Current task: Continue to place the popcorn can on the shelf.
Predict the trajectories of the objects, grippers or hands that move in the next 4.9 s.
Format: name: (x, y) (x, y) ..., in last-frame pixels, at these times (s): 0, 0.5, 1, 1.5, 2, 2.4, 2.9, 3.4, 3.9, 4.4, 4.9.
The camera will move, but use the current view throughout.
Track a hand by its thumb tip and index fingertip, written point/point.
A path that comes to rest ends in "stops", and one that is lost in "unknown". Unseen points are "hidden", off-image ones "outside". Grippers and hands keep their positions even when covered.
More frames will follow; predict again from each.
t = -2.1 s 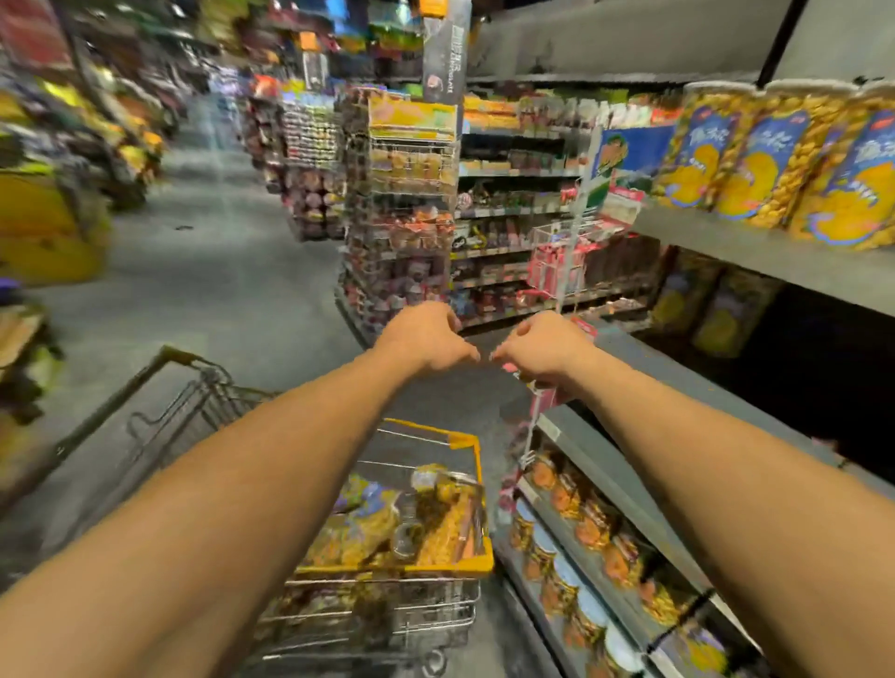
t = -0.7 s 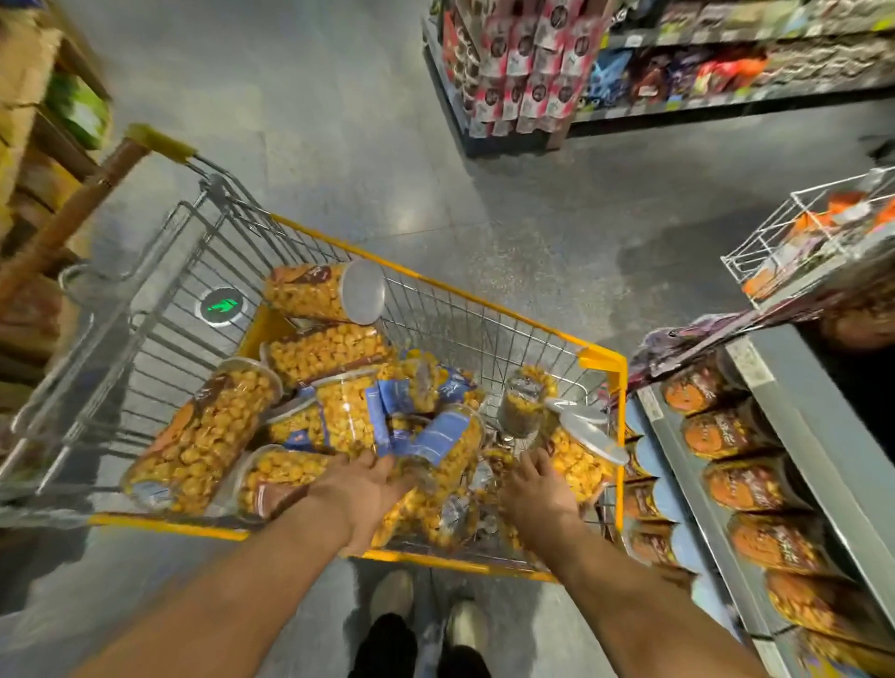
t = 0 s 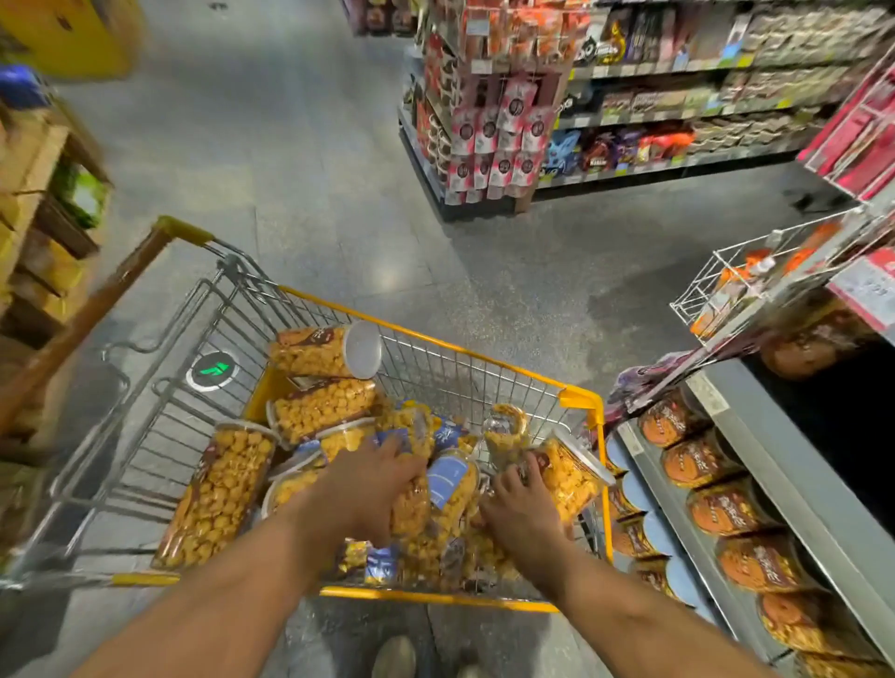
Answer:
brown-label popcorn can: (336, 496) (447, 406) (712, 365) outside hidden hidden hidden hidden hidden hidden hidden
brown-label popcorn can: (557, 485) (642, 415) outside hidden hidden hidden hidden hidden hidden hidden hidden
left hand: (389, 539)/(427, 456) (471, 399)/(432, 307) (664, 296)/(621, 296) outside unknown
right hand: (497, 518)/(487, 483) (591, 418)/(564, 368) outside unknown

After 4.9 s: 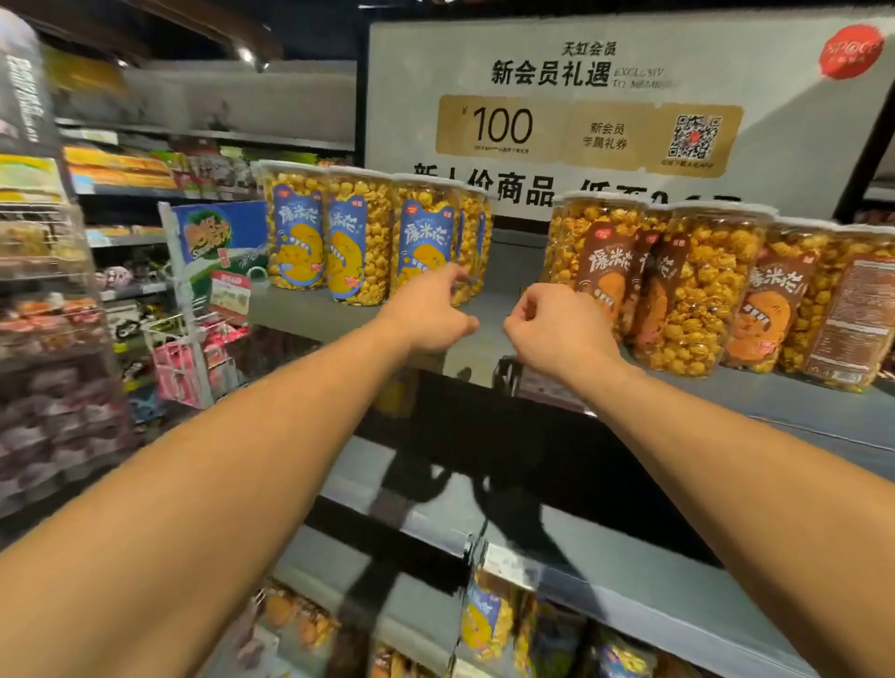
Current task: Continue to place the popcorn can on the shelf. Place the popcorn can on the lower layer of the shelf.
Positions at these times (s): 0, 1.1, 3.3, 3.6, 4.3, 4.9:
blue-label popcorn can: hidden hidden hidden hidden (231, 390) (291, 380)
blue-label popcorn can: hidden hidden hidden hidden (329, 425) (348, 407)
left hand: (482, 321)/(468, 272) outside unknown
right hand: (512, 314)/(514, 325) outside unknown

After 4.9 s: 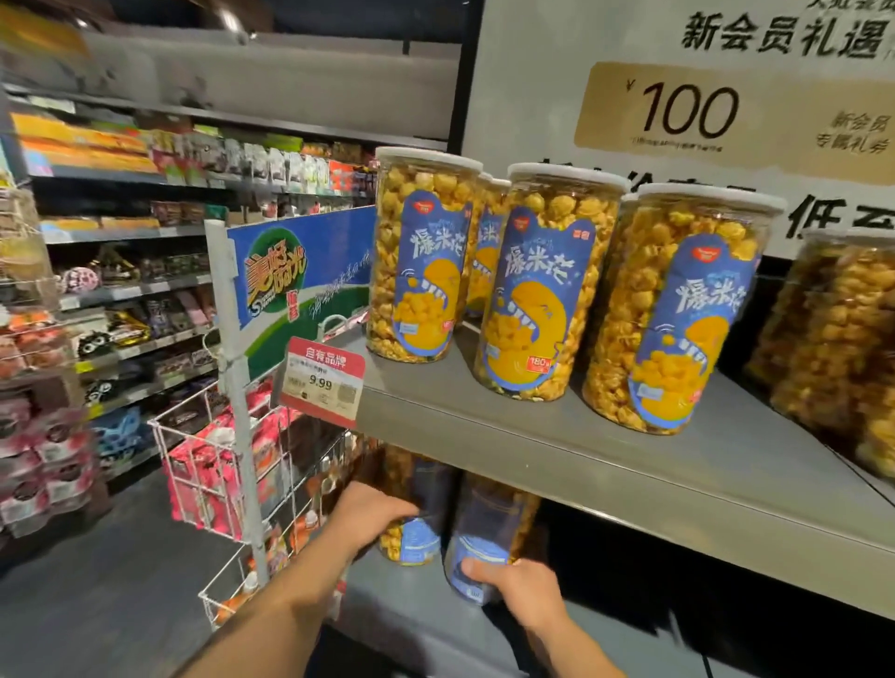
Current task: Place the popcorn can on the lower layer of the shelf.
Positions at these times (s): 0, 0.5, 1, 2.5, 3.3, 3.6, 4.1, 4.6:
blue-label popcorn can: (415, 506) (409, 493) (405, 478) stops
blue-label popcorn can: (489, 534) (478, 519) (480, 503) stops
left hand: (424, 520)/(404, 518) (384, 511)/(380, 498) (295, 607)/(308, 585) unknown
right hand: (460, 573)/(476, 580) (456, 541)/(470, 561) (446, 617)/(446, 634) unknown

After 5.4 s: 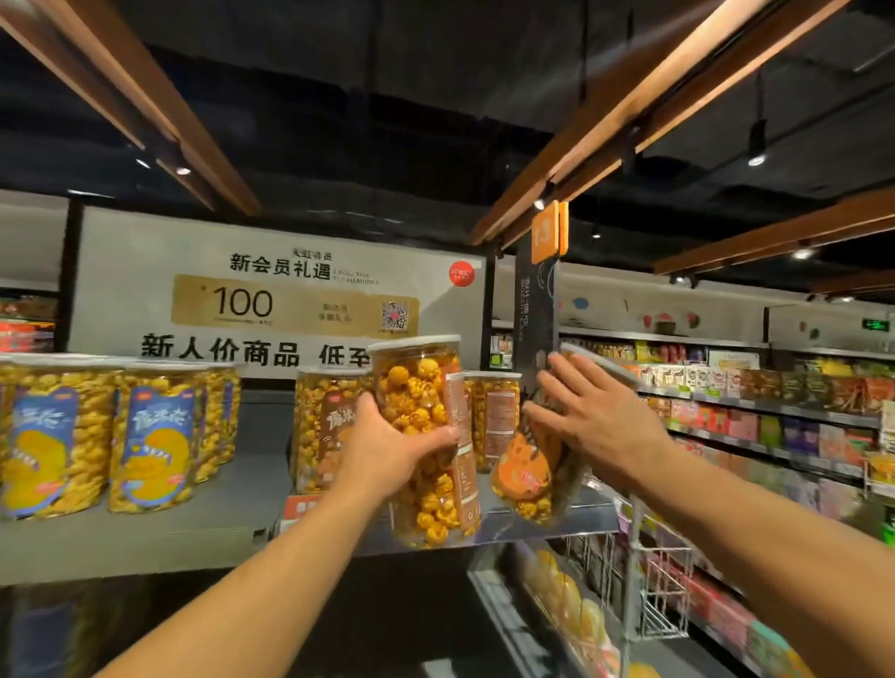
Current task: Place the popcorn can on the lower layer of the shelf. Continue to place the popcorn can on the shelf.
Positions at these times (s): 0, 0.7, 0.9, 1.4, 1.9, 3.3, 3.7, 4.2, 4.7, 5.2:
brown-label popcorn can: (424, 440) (475, 432) (473, 432) (466, 430) stops
brown-label popcorn can: (559, 436) (530, 429) (527, 428) (517, 431) stops
left hand: (465, 426)/(390, 388) (500, 430)/(456, 392) (494, 424)/(450, 380) (473, 441)/(452, 399) (378, 522)/(370, 505) unknown
right hand: (569, 435)/(517, 390) (542, 423)/(501, 402) (538, 420)/(508, 396) (532, 433)/(494, 415) (443, 522)/(412, 502) unknown

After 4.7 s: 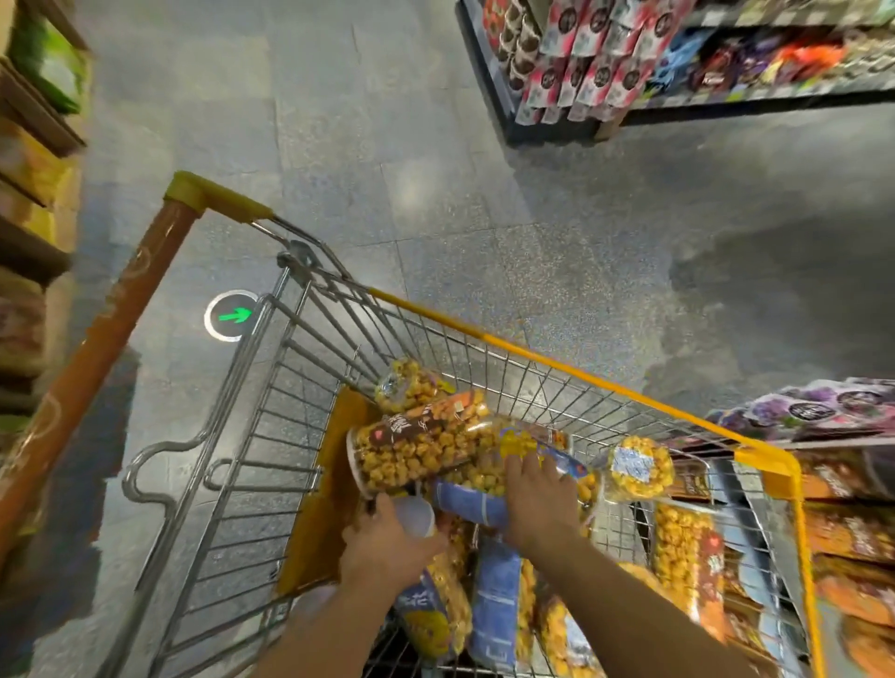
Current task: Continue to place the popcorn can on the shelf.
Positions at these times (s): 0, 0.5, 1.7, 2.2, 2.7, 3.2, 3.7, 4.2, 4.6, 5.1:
blue-label popcorn can: (427, 580) (483, 561) hidden outside outside outside outside stops
blue-label popcorn can: (489, 496) (592, 566) hidden hidden outside outside outside stops
left hand: (446, 532)/(379, 493) (533, 578)/(483, 474) unknown
right hand: (512, 517)/(516, 462) (629, 619)/(674, 580) unknown

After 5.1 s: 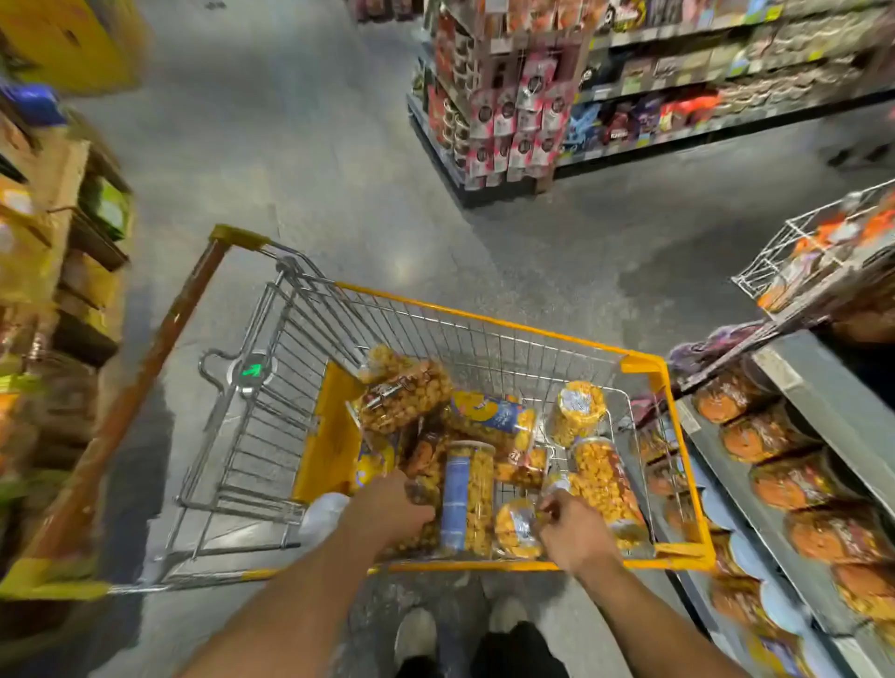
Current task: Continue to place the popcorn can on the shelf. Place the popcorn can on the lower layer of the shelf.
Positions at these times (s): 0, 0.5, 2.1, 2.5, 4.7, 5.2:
blue-label popcorn can: (467, 496) (471, 485) hidden hidden outside outside
blue-label popcorn can: (492, 418) (492, 418) hidden hidden outside hidden
left hand: (440, 508)/(413, 493) (480, 505)/(459, 503) unknown
right hand: (532, 520)/(539, 511) (512, 459)/(525, 441) unknown

